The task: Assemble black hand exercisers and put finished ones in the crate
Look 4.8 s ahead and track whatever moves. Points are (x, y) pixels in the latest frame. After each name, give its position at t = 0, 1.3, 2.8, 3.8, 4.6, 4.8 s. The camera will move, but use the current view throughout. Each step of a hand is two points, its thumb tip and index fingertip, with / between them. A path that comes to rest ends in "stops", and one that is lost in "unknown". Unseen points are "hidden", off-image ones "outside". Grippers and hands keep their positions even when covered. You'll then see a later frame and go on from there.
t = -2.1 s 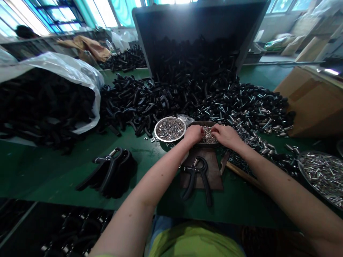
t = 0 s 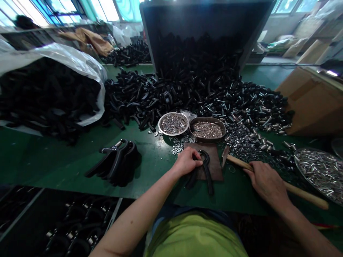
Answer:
black hand exerciser: (202, 168) (202, 169) (109, 154) (116, 184) (132, 176) (122, 180)
stack of black hand exercisers: (117, 161) (117, 161) (117, 161) (110, 169) (124, 167) (113, 173)
wooden-handled hammer: (262, 173) (242, 176) hidden hidden hidden hidden
left hand: (201, 163)/(200, 160) (195, 177)/(194, 175) (96, 159)/(95, 158) (118, 196)/(126, 178) (136, 183)/(140, 168) (126, 192)/(126, 173)
right hand: (246, 170)/(250, 169) (233, 174)/(223, 161) (211, 165)/(207, 156) (109, 188)/(115, 147) (123, 181)/(132, 149) unknown

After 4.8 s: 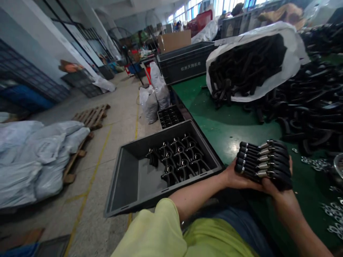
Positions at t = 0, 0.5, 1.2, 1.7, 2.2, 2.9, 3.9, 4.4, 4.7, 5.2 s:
black hand exerciser: (264, 174) (147, 157) (153, 171) (154, 165) (155, 164) (154, 165) (154, 165) (154, 165) hidden hidden
stack of black hand exercisers: (264, 161) (148, 163) (152, 178) (153, 171) (155, 170) (154, 170) (154, 170) (154, 170) hidden hidden
left hand: (273, 192)/(280, 176) (151, 160)/(152, 162) (154, 173)/(155, 175) (156, 166)/(158, 170) (156, 163)/(160, 169) (146, 147)/(152, 155) (142, 156)/(150, 163) unknown

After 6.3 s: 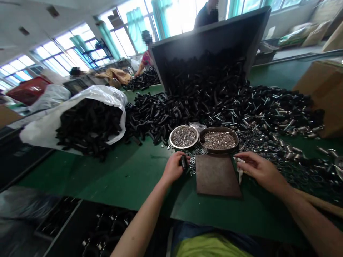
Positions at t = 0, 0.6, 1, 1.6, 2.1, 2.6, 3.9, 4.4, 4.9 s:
black plastic exerciser handle: (183, 162) (168, 166) (182, 178) (191, 191) (193, 192) (201, 200) (210, 194) (220, 198) (223, 195)
silver coil spring: (240, 161) (234, 178) (221, 183) (213, 191) (220, 189) (217, 181) (218, 179) (226, 181) (232, 179)
left hand: (188, 161)/(189, 159) (171, 164)/(174, 162) (178, 177)/(183, 175) (209, 191)/(207, 184) (211, 193)/(209, 188) (211, 192)/(211, 190) (218, 188)/(220, 195) (224, 186)/(228, 200) (225, 182)/(228, 195)
right hand: (238, 163)/(235, 157) (232, 181)/(229, 174) (219, 187)/(217, 180) (212, 197)/(211, 189) (217, 186)/(218, 184) (212, 186)/(213, 181) (248, 187)/(247, 189) (227, 187)/(223, 187) (238, 170)/(232, 171)

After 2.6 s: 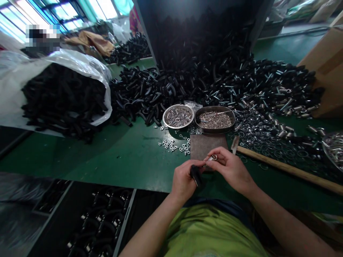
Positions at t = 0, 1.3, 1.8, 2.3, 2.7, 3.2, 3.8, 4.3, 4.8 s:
black plastic exerciser handle: (195, 176) (205, 170) (214, 173) (217, 171) (199, 166) (200, 164) (202, 166) (192, 162) (195, 164)
silver coil spring: (213, 158) (214, 156) (221, 157) (227, 156) (206, 145) (193, 144) (192, 143) hidden hidden
adjustment screw with black knob: hidden hidden hidden hidden (267, 110) (249, 116) (199, 155) (213, 144) (210, 145)
left hand: (205, 168)/(206, 167) (214, 164)/(214, 170) (219, 162)/(222, 174) (221, 158)/(222, 170) (198, 148)/(208, 159) (195, 147)/(198, 153) (193, 147)/(197, 151) (185, 148)/(186, 152) (188, 150)/(189, 154)
right hand: (207, 162)/(209, 158) (241, 163)/(240, 165) (223, 163)/(218, 163) (235, 147)/(228, 148) (263, 112)/(265, 110) (256, 123)/(250, 119) (212, 157)/(202, 155) (217, 146)/(211, 144) (244, 162)/(241, 162)

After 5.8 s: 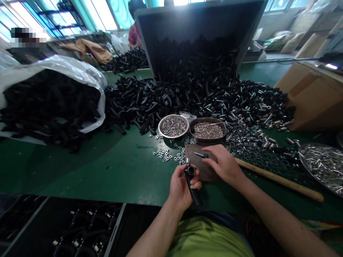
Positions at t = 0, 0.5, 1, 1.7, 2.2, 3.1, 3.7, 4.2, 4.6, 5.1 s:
black plastic exerciser handle: (192, 186) (187, 180) (186, 176) (186, 168) (187, 162) (197, 166) stops
silver coil spring: (188, 161) (183, 159) (179, 157) (181, 152) (187, 149) (203, 155) stops
adjustment screw with black knob: (202, 155) (196, 166) (191, 166) (193, 162) (194, 159) (199, 168) (199, 167) stops
left hand: (187, 166)/(194, 168) (181, 162)/(184, 165) (183, 162)/(185, 166) (186, 158)/(186, 161) (190, 156)/(187, 154) (203, 176)/(196, 159) (202, 176)/(196, 159) (202, 176)/(197, 160) (202, 177)/(197, 160) (203, 175)/(197, 151)
right hand: (204, 162)/(201, 155) (202, 168)/(197, 165) (195, 170)/(193, 171) (197, 165)/(192, 158) (198, 154)/(195, 157) (172, 134)/(170, 135) (179, 127)/(178, 129) (202, 155)/(196, 152) (201, 158)/(195, 156) (213, 132)/(213, 132)

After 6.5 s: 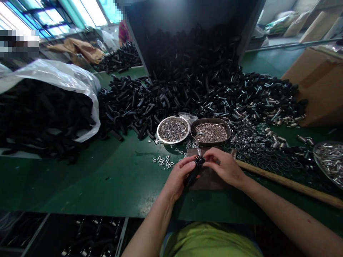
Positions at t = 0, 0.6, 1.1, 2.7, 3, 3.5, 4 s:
wooden-handled hammer: (279, 180) (275, 180) (269, 178) (281, 185) stops
black plastic exerciser handle: (193, 173) (201, 175) (200, 174) (219, 180) (212, 185) (214, 200) (219, 210)
silver coil spring: (200, 152) (209, 165) (209, 165) (215, 159) (206, 160) (208, 168) (214, 174)
adjustment screw with black knob: hidden (204, 178) (204, 176) hidden (219, 172) (224, 188) (231, 192)
hooked black plastic handle: hidden hidden hidden (108, 134) (151, 163) (194, 183) (200, 184)
left hand: (195, 163)/(197, 157) (207, 188)/(201, 167) (208, 188)/(201, 168) (116, 130)/(110, 129) (158, 163)/(156, 152) (223, 204)/(206, 182) (228, 204)/(210, 179)
right hand: (205, 161)/(204, 160) (242, 169)/(245, 165) (249, 173)/(237, 163) (214, 167)/(212, 167) (208, 170)/(204, 169) (210, 182)/(206, 182) (215, 187)/(211, 189)

